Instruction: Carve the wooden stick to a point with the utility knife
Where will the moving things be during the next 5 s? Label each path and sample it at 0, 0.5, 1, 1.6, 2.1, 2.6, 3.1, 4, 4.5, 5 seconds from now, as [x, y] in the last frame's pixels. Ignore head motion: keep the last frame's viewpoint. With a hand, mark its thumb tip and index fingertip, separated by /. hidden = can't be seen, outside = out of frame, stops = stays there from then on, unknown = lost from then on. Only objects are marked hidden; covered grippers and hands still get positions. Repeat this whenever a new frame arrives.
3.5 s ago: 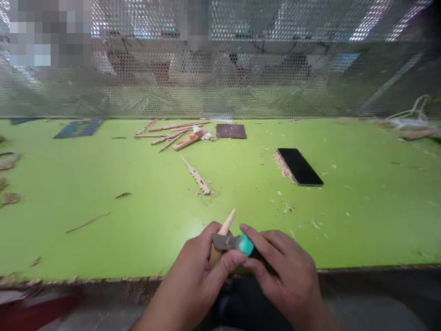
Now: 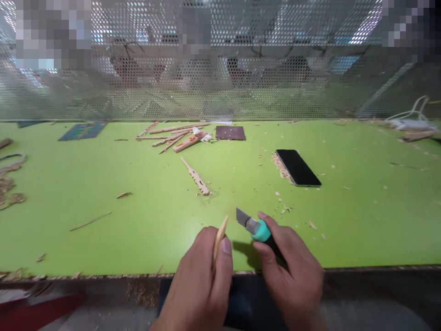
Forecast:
pointed wooden stick: [216, 254] [212, 253] [216, 255] [213, 258] [213, 254] [213, 256] [212, 256] [202, 272] [213, 252] [209, 253]
teal and black utility knife: [263, 233] [248, 239] [248, 242] [246, 246] [261, 234] [248, 247] [255, 239] [256, 232] [245, 243] [258, 233]
left hand: [227, 235]/[228, 258] [240, 247]/[228, 252] [240, 240]/[229, 259] [244, 246]/[234, 264] [234, 236]/[228, 270] [246, 248]/[235, 263] [249, 250]/[236, 260] [217, 223]/[219, 251] [236, 241]/[221, 249] [235, 235]/[228, 256]
right hand: [257, 238]/[256, 215] [243, 247]/[241, 224] [242, 249]/[240, 225] [242, 260]/[238, 230] [256, 242]/[254, 218] [244, 257]/[240, 229] [250, 245]/[247, 221] [253, 237]/[249, 217] [239, 250]/[238, 227] [253, 240]/[250, 218]

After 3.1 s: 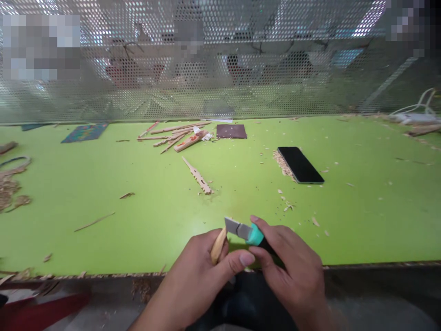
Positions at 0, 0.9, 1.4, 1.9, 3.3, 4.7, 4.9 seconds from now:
pointed wooden stick: [215, 255] [205, 271] [216, 251] [212, 252] [221, 252] [204, 239] [209, 231]
teal and black utility knife: [258, 237] [259, 231] [247, 242] [261, 232] [252, 242] [238, 189] [238, 192]
left hand: [252, 248]/[239, 258] [219, 222]/[222, 249] [238, 239]/[223, 248] [238, 234]/[230, 255] [238, 240]/[232, 257] [226, 217]/[224, 232] [221, 221]/[226, 217]
right hand: [253, 244]/[249, 220] [255, 236]/[251, 215] [242, 249]/[241, 225] [255, 239]/[253, 217] [248, 251]/[244, 227] [235, 200]/[231, 191] [234, 199]/[231, 194]

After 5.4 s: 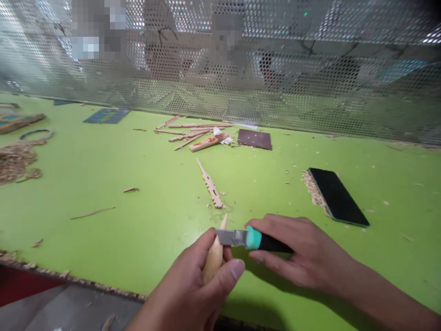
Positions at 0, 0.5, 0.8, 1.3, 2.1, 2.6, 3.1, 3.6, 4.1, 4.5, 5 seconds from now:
teal and black utility knife: [256, 240] [253, 248] [260, 237] [254, 250] [254, 251] [258, 245] [273, 228] [258, 235] [255, 247] [259, 234] [258, 253]
left hand: [247, 256]/[237, 264] [248, 246]/[237, 277] [252, 257]/[237, 273] [247, 255]/[236, 278] [249, 255]/[237, 276] [245, 251]/[230, 281] [235, 242]/[229, 278] [238, 246]/[238, 267] [239, 250]/[237, 256] [241, 246]/[236, 271] [251, 261]/[238, 278]
right hand: [250, 254]/[245, 237] [251, 264]/[243, 231] [256, 254]/[248, 222] [252, 264]/[243, 229] [252, 268]/[243, 230] [258, 260]/[247, 223] [263, 240]/[258, 207] [255, 251]/[245, 220] [257, 263]/[243, 230] [256, 250]/[250, 216] [259, 272]/[245, 231]

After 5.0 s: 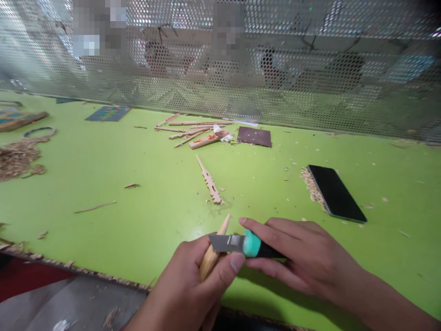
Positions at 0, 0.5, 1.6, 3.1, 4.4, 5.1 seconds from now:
teal and black utility knife: [254, 246] [251, 242] [250, 245] [264, 224] [247, 248] [266, 204]
left hand: [247, 253]/[235, 270] [243, 245]/[232, 275] [240, 247]/[226, 266] [240, 241]/[236, 264] [243, 253]/[223, 264] [228, 245]/[232, 234]
right hand: [254, 263]/[242, 225] [248, 254]/[243, 219] [249, 261]/[239, 227] [258, 240]/[254, 208] [246, 267]/[234, 231] [257, 211]/[250, 202]

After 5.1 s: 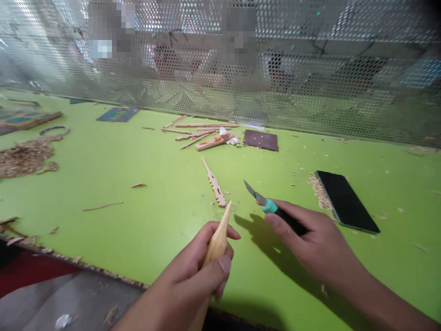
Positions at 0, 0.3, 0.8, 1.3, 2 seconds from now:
pointed wooden stick: [213, 259] [229, 272] [267, 259] [262, 234] [252, 216]
teal and black utility knife: [273, 209] [274, 200] [270, 196] [298, 189] [292, 214]
left hand: [234, 249]/[238, 238] [259, 261]/[263, 251] [312, 309]/[285, 246] [289, 282]/[266, 239] [284, 217]/[268, 231]
right hand: [264, 216]/[256, 206] [266, 204]/[262, 196] [266, 199]/[267, 200] [292, 192]/[285, 191] [290, 221]/[277, 208]

